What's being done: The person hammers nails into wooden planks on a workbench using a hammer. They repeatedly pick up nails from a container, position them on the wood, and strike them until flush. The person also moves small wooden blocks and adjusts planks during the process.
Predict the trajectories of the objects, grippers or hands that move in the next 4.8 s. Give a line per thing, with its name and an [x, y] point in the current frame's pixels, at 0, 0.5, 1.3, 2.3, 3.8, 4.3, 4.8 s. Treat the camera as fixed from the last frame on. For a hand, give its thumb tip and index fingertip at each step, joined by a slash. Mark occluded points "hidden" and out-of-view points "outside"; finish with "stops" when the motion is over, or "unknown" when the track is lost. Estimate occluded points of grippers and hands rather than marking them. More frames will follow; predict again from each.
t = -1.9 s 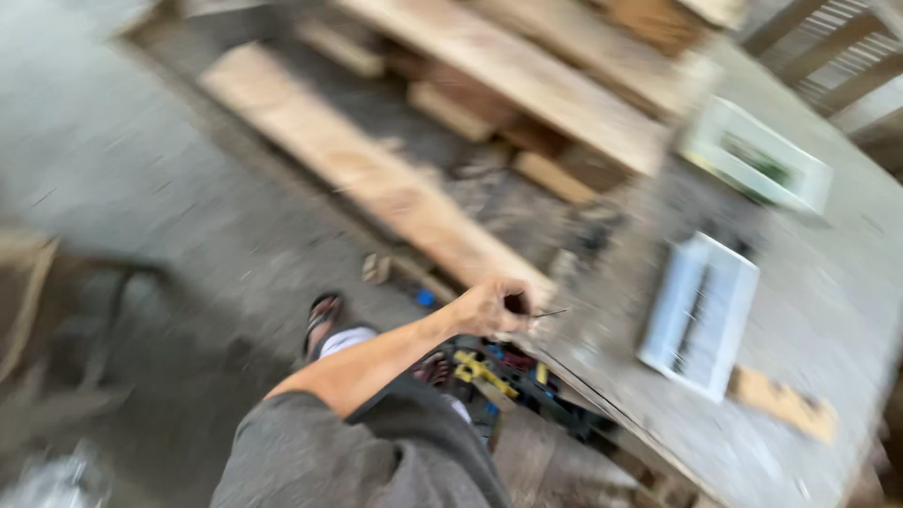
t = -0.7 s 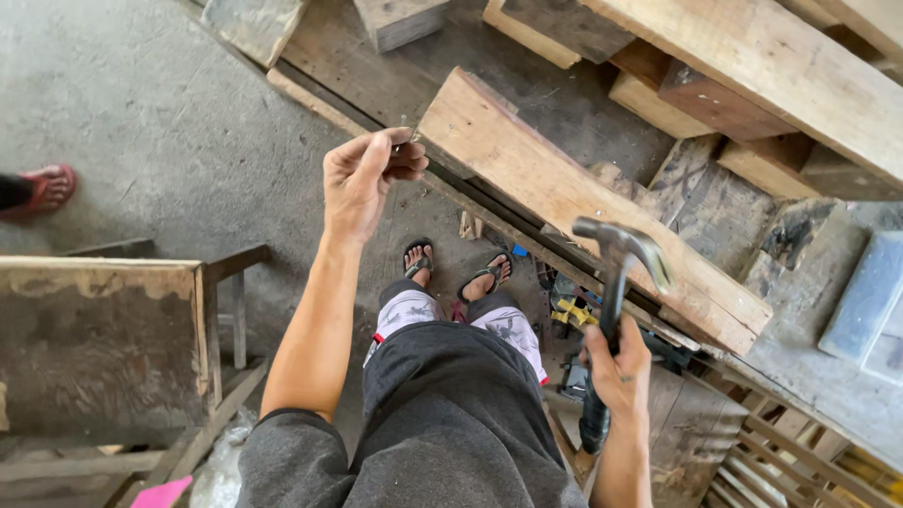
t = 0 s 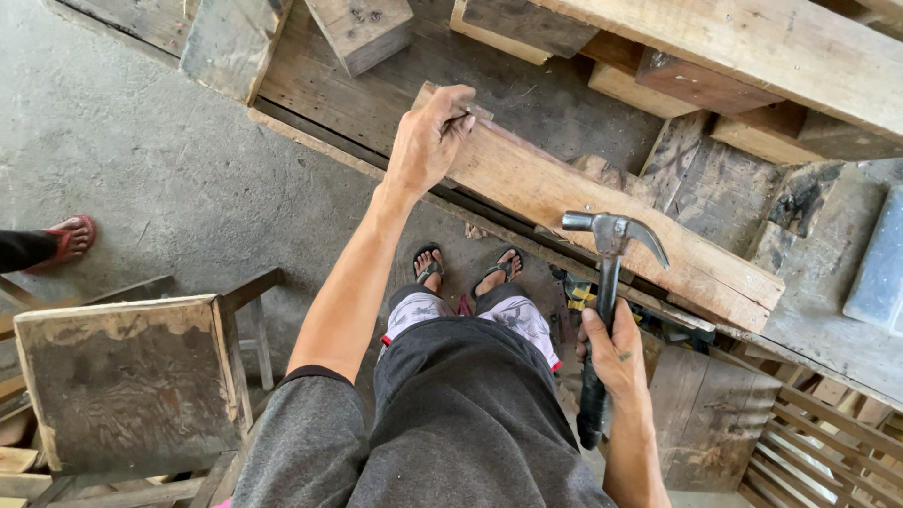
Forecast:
claw hammer with black grip: [607, 303] [601, 237] [574, 217] [686, 258] [780, 276] [524, 246] [496, 226]
metal nail: [457, 120] [468, 124] [476, 125] [476, 125] [476, 125] hidden hidden
left hand: [471, 117]/[470, 101] [476, 126]/[478, 115] [448, 117]/[466, 80] [447, 80]/[447, 55] [444, 72]/[446, 49] [444, 70]/[448, 48] [440, 67]/[442, 44]
right hand: [587, 310]/[590, 312] [591, 263]/[587, 242] [572, 210]/[570, 190] [650, 234]/[642, 221] [700, 311]/[674, 260] [545, 222]/[533, 231] [505, 198]/[516, 198]

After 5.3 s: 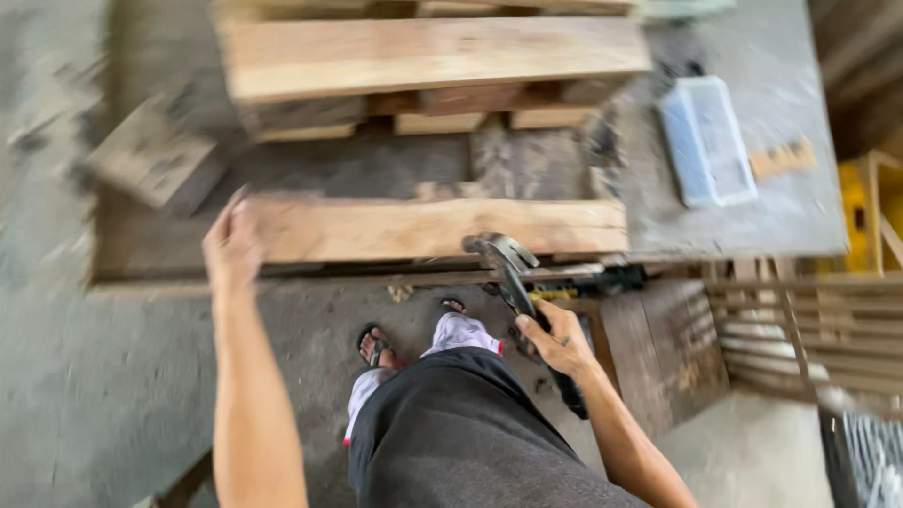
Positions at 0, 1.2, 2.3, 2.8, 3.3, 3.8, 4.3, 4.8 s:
claw hammer with black grip: [525, 308] [701, 175] [701, 175] [701, 175] hidden hidden hidden hidden
long wooden plank with blocks attached: [430, 230] [415, 237] outside outside outside stops
left hand: [246, 196]/[245, 181] [187, 232]/[207, 237] outside outside [265, 273]/[221, 286] [397, 438]/[393, 439] [279, 478]/[268, 481] [304, 496]/[303, 500]
right hand: [521, 314]/[525, 320] [577, 227]/[570, 225] outside outside unknown

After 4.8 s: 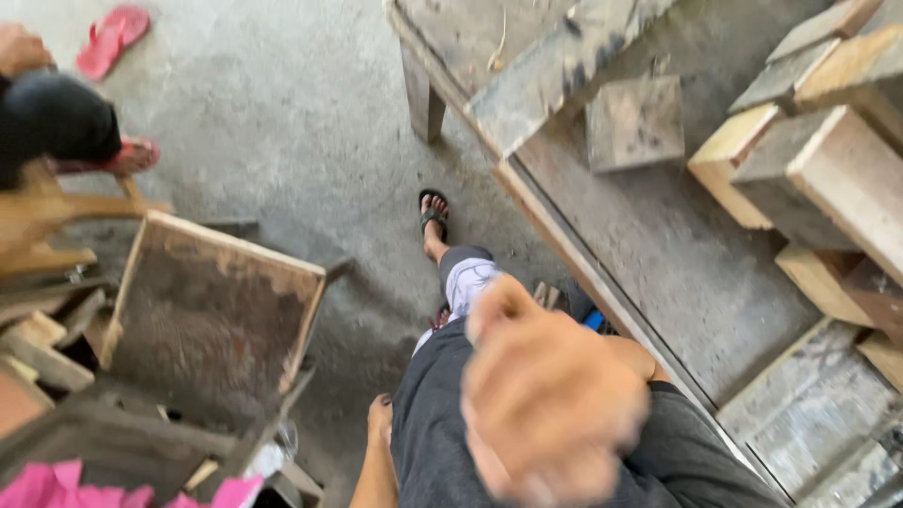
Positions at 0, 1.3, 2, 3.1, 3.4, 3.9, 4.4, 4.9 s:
gray wooden block with chipped edge: hidden outside outside outside outside outside [569, 238] [709, 365]
brown wooden block with a seam: hidden outside outside outside outside [393, 98] [511, 289] [669, 385]
wooden block with pale reddish end: hidden outside outside outside outside [377, 129] [534, 358] [743, 471]
left hand: [402, 381]/[392, 377] outside outside outside outside [376, 8]/[447, 74] [500, 227]/[570, 273] [631, 350]/[714, 359]
right hand: [517, 447]/[508, 427] outside outside outside outside [337, 105]/[427, 122] [468, 321]/[554, 319] [646, 439]/[725, 402]

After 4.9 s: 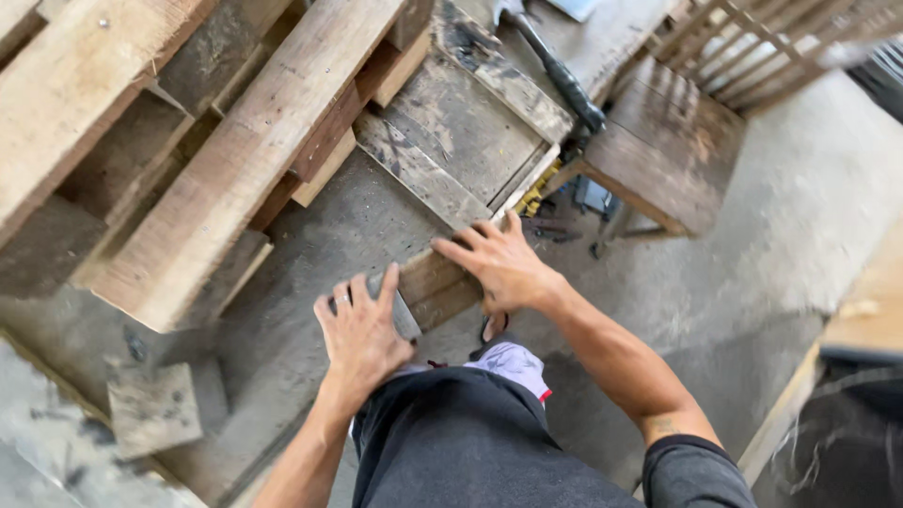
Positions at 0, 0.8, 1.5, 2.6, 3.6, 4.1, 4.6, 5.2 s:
claw hammer with black grip: [547, 59] [547, 59] [547, 59] [547, 59] [563, 67] [687, 51] [637, 42] outside
gray wooden block with chipped edge: [381, 310] [391, 257] [337, 305] [329, 350] [325, 331] stops
brown wooden block with a seam: [435, 286] [455, 173] [367, 260] [399, 271] [409, 224] stops
wooden block with pale reddish end: [488, 254] [514, 135] [518, 136] [518, 136] [513, 142] [505, 146] [512, 141] [512, 140]
left hand: [398, 343]/[393, 264] [426, 299]/[357, 231] [358, 344]/[306, 288] [361, 387]/[291, 335] [530, 185]/[468, 137] [526, 188]/[461, 150] [533, 187]/[469, 143] [531, 187]/[468, 144]
right hand: [490, 308]/[437, 244] [522, 198]/[471, 111] [403, 266]/[341, 233] [438, 281]/[379, 241] [567, 99]/[562, 67] [682, 93]/[668, 75] [644, 75]/[631, 77] [719, 15]/[700, 12]

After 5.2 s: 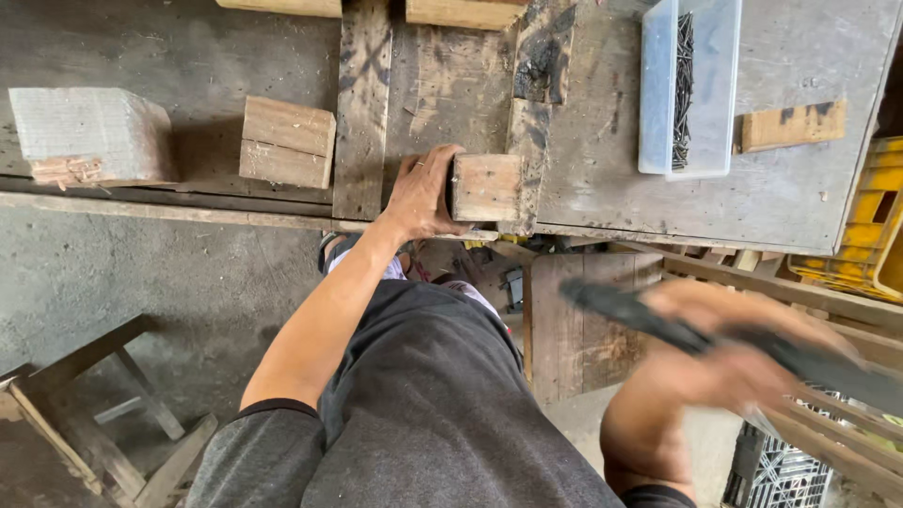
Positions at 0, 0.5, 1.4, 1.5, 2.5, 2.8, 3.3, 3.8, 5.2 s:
claw hammer with black grip: [755, 346] [576, 236] [561, 291] [563, 291] [593, 190] stops
brown wooden block with a seam: [286, 143] [286, 143] [286, 143] [286, 143] [286, 143] [286, 143] [286, 143] [301, 186] [308, 181]
wooden block with pale reddish end: [487, 188] [487, 187] [433, 154] [441, 159] [485, 195] stops
left hand: [464, 236]/[459, 146] [463, 236]/[459, 145] [383, 144]/[414, 133] [423, 189]/[398, 123] [450, 202]/[430, 186] [435, 192]/[433, 184] [303, 200]/[267, 99] [309, 241]/[287, 124] [293, 244]/[289, 243]
right hand: [692, 312]/[688, 290] [553, 260]/[559, 254] [553, 280]/[554, 287] [551, 276]/[553, 282] [524, 193]/[533, 184] [547, 193]/[542, 196] [517, 237]/[524, 231] [487, 272]/[496, 263] [463, 309]/[464, 307]

